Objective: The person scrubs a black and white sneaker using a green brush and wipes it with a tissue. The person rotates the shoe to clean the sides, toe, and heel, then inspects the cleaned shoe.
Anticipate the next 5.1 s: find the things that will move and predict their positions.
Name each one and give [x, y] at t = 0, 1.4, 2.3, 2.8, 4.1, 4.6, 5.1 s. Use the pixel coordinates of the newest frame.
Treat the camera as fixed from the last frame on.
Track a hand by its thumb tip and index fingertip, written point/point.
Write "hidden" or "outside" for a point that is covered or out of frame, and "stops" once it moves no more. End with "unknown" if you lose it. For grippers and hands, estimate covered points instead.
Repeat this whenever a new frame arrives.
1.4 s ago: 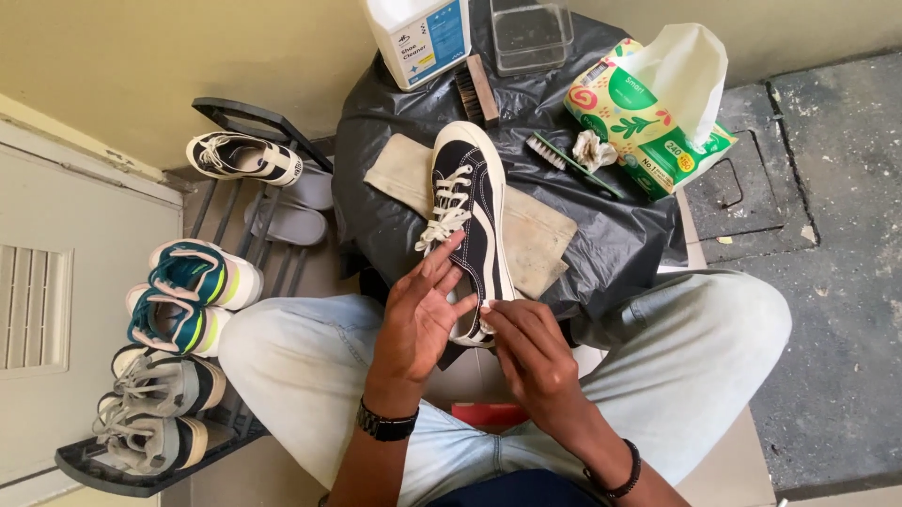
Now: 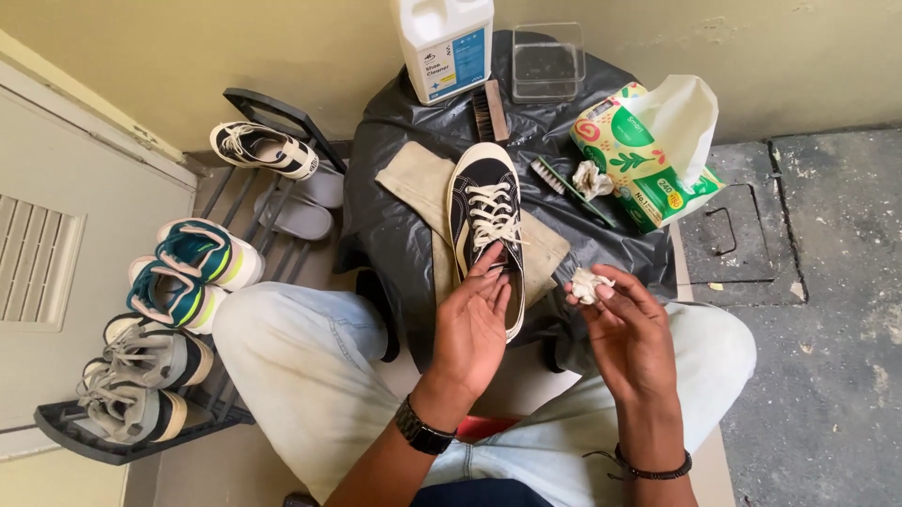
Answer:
black and white sneaker: [486, 232] [452, 215] [487, 253] [485, 252] [489, 253] [499, 257] [474, 252]
crumpled white tissue: [586, 286] [562, 245] [506, 237] [492, 242] [479, 327] [469, 320] [564, 270]
left hand: [490, 273]/[495, 237] [499, 288]/[487, 303] [526, 321]/[529, 326] [526, 354]/[532, 350] [477, 345]/[486, 326] [527, 345]/[538, 345] [439, 365]/[464, 318]
right hand: [600, 295]/[596, 271] [569, 251]/[567, 219] [531, 247]/[513, 232] [518, 250]/[504, 240] [526, 337]/[555, 332] [493, 337]/[489, 313] [585, 275]/[584, 260]

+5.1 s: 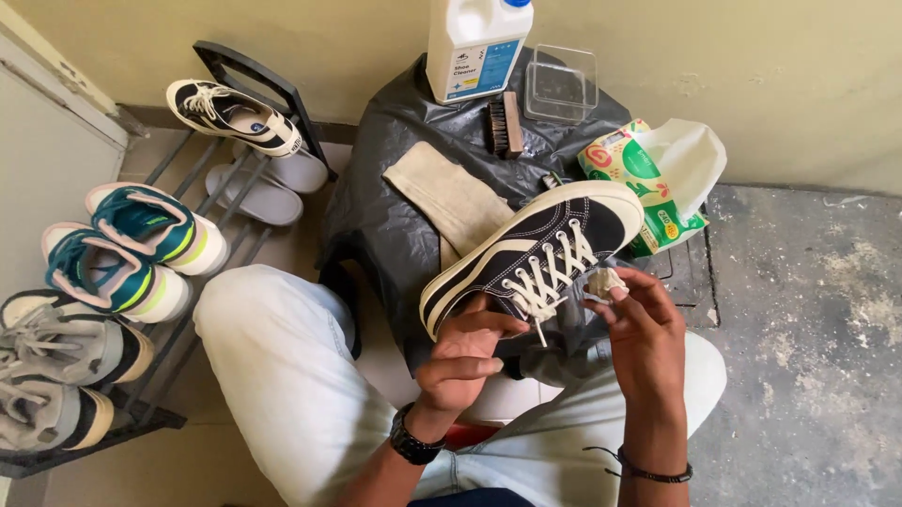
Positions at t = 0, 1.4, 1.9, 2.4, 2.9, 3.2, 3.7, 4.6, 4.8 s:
black and white sneaker: [533, 258] [568, 204] [566, 155] [550, 154] [557, 196] [564, 217] [510, 234] [496, 212] [513, 239]
crumpled white tissue: [606, 283] [524, 280] stops
left hand: [488, 369]/[516, 322] [442, 114]/[508, 89] [419, 205]/[387, 120] [426, 171]/[396, 121] [507, 317]/[407, 222] [409, 212]/[407, 148] [401, 213]/[439, 170] [428, 276]/[382, 178] [470, 289]/[416, 209]
right hand: [615, 289]/[612, 275] [597, 226]/[592, 162] [630, 207]/[621, 145] [585, 220]/[603, 171] [615, 206]/[566, 165] [629, 217]/[575, 174] [651, 269]/[602, 203] [637, 267]/[615, 211] [639, 261]/[612, 212]

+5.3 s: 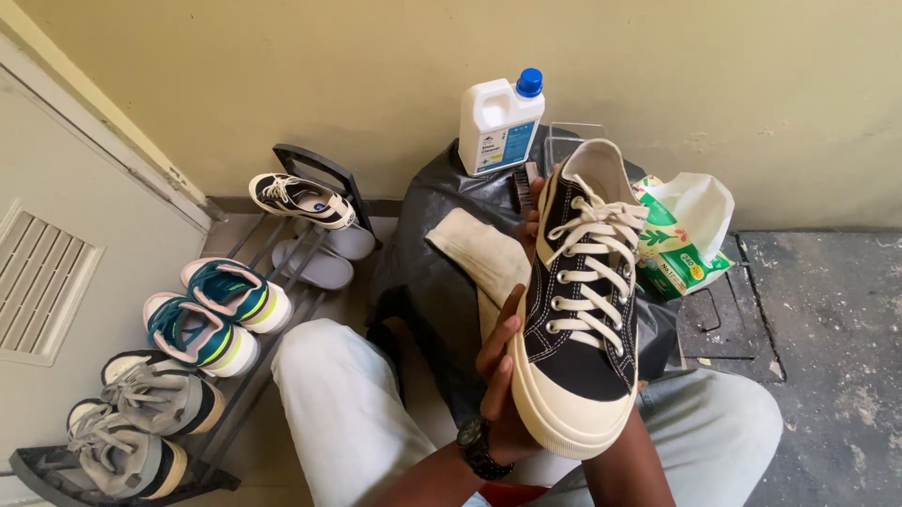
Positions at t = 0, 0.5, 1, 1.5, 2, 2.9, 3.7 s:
black and white sneaker: [584, 299] [500, 258] [451, 302] [447, 261] [487, 270] stops
crumpled white tissue: [556, 325] [556, 325] [556, 325] [556, 325] [556, 325] [556, 325] [574, 301]
left hand: [591, 383]/[510, 361] [444, 326]/[418, 279] [359, 261]/[414, 222] [438, 285]/[385, 227] [481, 303]/[451, 225] [476, 299]/[471, 247] [491, 301]/[492, 291]
right hand: [655, 248]/[618, 212] [628, 288]/[608, 233] [473, 420]/[522, 341] [452, 368]/[515, 324] [505, 351]/[532, 308] [520, 326]/[524, 303] [556, 300]/[548, 276]

